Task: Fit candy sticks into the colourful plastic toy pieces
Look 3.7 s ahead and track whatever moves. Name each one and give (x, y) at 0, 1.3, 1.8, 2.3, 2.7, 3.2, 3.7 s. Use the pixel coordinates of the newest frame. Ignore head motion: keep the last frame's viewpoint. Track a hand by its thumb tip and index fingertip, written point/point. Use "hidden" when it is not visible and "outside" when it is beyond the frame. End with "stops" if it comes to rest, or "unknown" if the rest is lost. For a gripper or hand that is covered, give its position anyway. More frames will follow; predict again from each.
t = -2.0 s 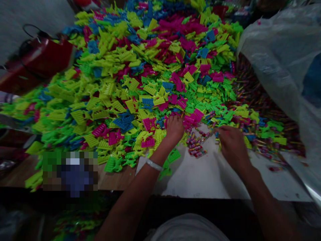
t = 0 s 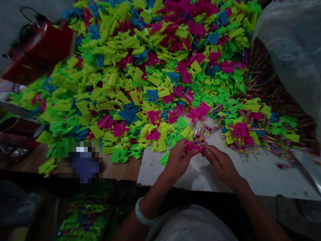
pink plastic toy piece: (193, 147) (194, 147) (240, 107) stops
green plastic toy piece: hidden hidden hidden (180, 148) (180, 147) (190, 149) (192, 155)
wrapped candy stick: hidden hidden hidden (201, 122) (193, 144) (197, 145) (199, 149)
left hand: (197, 149)/(195, 151) (198, 145)/(197, 145) (187, 126)/(188, 125) (177, 133)/(179, 131) (183, 149)/(179, 142) (189, 148)/(192, 146) (192, 149)/(192, 153)
right hand: (206, 153)/(199, 150) (193, 158)/(197, 140) (222, 126)/(220, 119) (199, 126)/(199, 118) (192, 147)/(190, 142) (195, 151)/(193, 151) (199, 152)/(194, 146)

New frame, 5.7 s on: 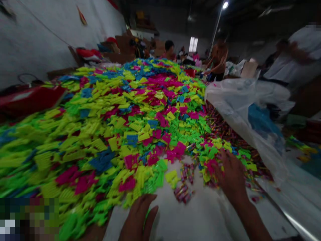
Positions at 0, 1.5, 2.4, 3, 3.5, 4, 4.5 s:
green plastic toy piece: hidden (169, 206) (169, 214) (169, 220) (171, 217) (171, 218) hidden
wrapped candy stick: hidden (179, 197) (178, 204) (177, 210) hidden hidden hidden
right hand: (212, 166)/(218, 152) (176, 203)/(175, 201) (179, 209)/(173, 206) (176, 214)/(174, 222) (168, 227)/(177, 212) (170, 227)/(172, 199) unknown

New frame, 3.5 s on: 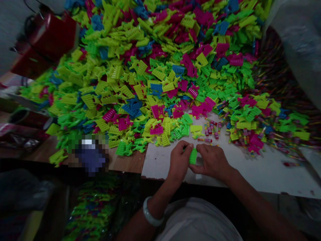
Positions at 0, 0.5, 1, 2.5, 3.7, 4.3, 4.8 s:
yellow plastic toy piece: (196, 131) (196, 131) (196, 131) (199, 145) (201, 151) (198, 153) (195, 151)
wrapped candy stick: hidden hidden hidden (209, 134) (207, 145) (203, 147) hidden
left hand: (192, 145)/(192, 150) (192, 145)/(193, 150) (196, 128)/(198, 123) (198, 142)/(195, 143) (200, 145)/(200, 148) (197, 143)/(198, 146) (192, 142)/(193, 144)
right hand: (190, 162)/(197, 154) (190, 162)/(193, 145) unknown

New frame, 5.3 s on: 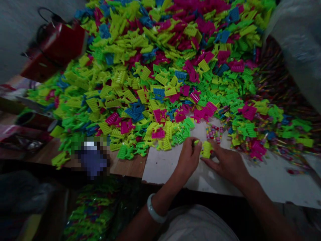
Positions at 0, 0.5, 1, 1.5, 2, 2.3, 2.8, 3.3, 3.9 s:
yellow plastic toy piece: (206, 149) (262, 109) stops
green plastic toy piece: (188, 125) (190, 127) (192, 129) (202, 150) (201, 152) (202, 155) (201, 155) (217, 137) hidden
wrapped candy stick: hidden hidden (209, 130) (208, 146) (208, 148) (207, 151) hidden hidden hidden
left hand: (196, 142)/(196, 141) (195, 124)/(187, 117) (194, 130)/(195, 126) (200, 145)/(200, 146) (201, 146)/(202, 148) (200, 146)/(202, 149) (198, 147)/(200, 150) (199, 133)/(199, 129) (195, 130)/(191, 122)
right hand: (208, 155)/(213, 138) (211, 134)/(205, 130) (208, 133)/(205, 129) (208, 149)/(204, 148) (208, 149)/(204, 150) (202, 157)/(203, 152) (196, 162)/(201, 143) (217, 146)/(226, 126) (206, 134)/(204, 131)

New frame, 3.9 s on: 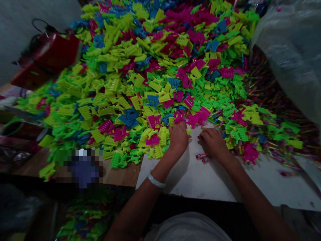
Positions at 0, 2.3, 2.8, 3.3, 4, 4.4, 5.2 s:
yellow plastic toy piece: (188, 132) hidden hidden (218, 132) (239, 141) stops
pink plastic toy piece: hidden hidden hidden hidden (193, 126) (194, 126) (187, 154)

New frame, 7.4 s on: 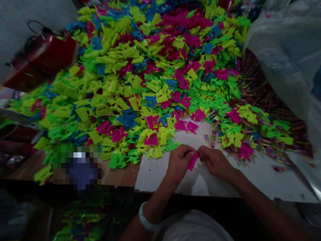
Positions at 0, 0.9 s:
right hand: (203, 156)/(199, 158) (193, 165)/(199, 155)

